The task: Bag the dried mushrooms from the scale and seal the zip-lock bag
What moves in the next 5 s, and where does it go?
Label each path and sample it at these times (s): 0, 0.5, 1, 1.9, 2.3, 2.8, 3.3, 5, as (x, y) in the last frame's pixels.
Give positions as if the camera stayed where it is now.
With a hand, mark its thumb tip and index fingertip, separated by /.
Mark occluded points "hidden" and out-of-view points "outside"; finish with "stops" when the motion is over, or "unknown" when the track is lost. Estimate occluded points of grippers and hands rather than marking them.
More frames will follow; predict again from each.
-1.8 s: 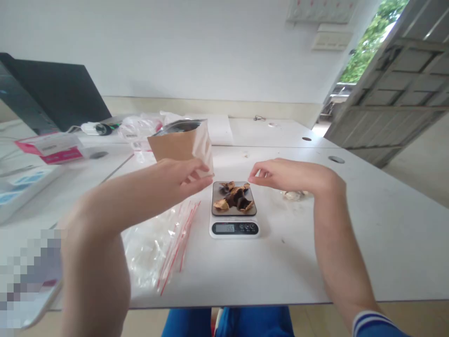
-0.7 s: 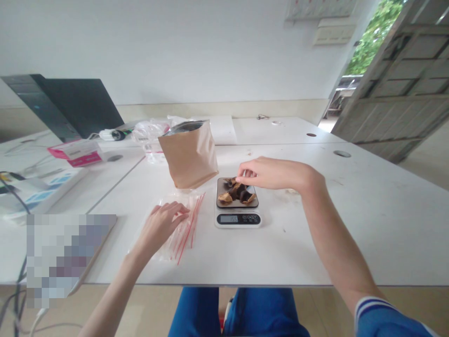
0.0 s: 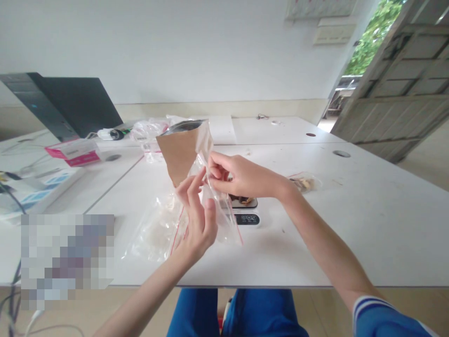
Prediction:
clear zip-lock bag with red seal: (216, 208) (201, 193) (201, 190) (203, 191) (199, 187) (195, 190) hidden hidden
bunch of dried mushrooms: (240, 199) (240, 199) (230, 192) (230, 191) (230, 191) (216, 188) hidden hidden
dark dried mushroom piece: (239, 191) (239, 191) (239, 191) (239, 191) (239, 191) (239, 191) (239, 191) (238, 181)
left hand: (211, 199)/(203, 171) (180, 176)/(185, 178) (192, 182)/(196, 175) (198, 182)/(202, 177) (187, 179)/(192, 176) (180, 184)/(186, 176) unknown
right hand: (211, 184)/(222, 180) (243, 180)/(247, 175) (247, 204)/(242, 194) (228, 147)/(226, 145) (221, 183)/(220, 168) (210, 188)/(210, 185) (221, 156)/(219, 170) (238, 189)/(234, 184)

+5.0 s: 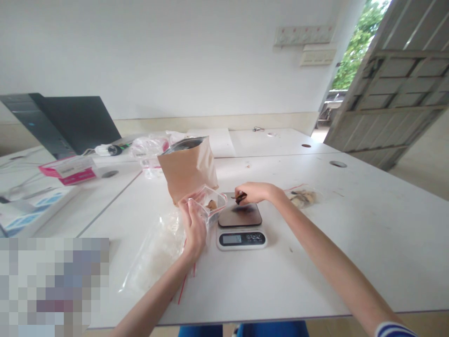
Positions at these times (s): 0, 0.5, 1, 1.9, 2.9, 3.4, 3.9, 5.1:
clear zip-lock bag with red seal: hidden (207, 212) (204, 203) (232, 258) (237, 257) (237, 259) (238, 263) (236, 267)
bunch of dried mushrooms: hidden (211, 206) (207, 203) (227, 263) (232, 262) (232, 263) (231, 262) (232, 273)
right hand: (241, 206)/(236, 200) (212, 195)/(206, 186) (211, 232)/(208, 190) (259, 234)/(252, 234) (273, 234)/(262, 235) (272, 236)/(262, 237) (265, 239)/(266, 239) (258, 245)/(254, 246)

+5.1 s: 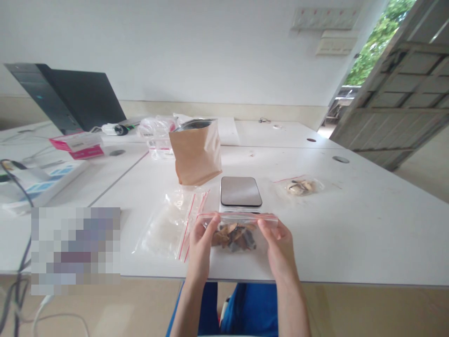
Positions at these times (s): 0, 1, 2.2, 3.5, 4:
clear zip-lock bag with red seal: (237, 235) (241, 236) (237, 234) (249, 241) (243, 247)
bunch of dried mushrooms: (234, 237) (239, 238) (237, 235) (246, 243) (242, 249)
left hand: (217, 216)/(219, 218) (229, 220)/(228, 221) (229, 222)/(231, 222) (245, 226)/(242, 230) (229, 217)/(237, 231)
right hand: (258, 218)/(254, 220) (251, 218)/(248, 218) (241, 223)/(234, 218) (251, 226)/(249, 228) (268, 219)/(249, 233)

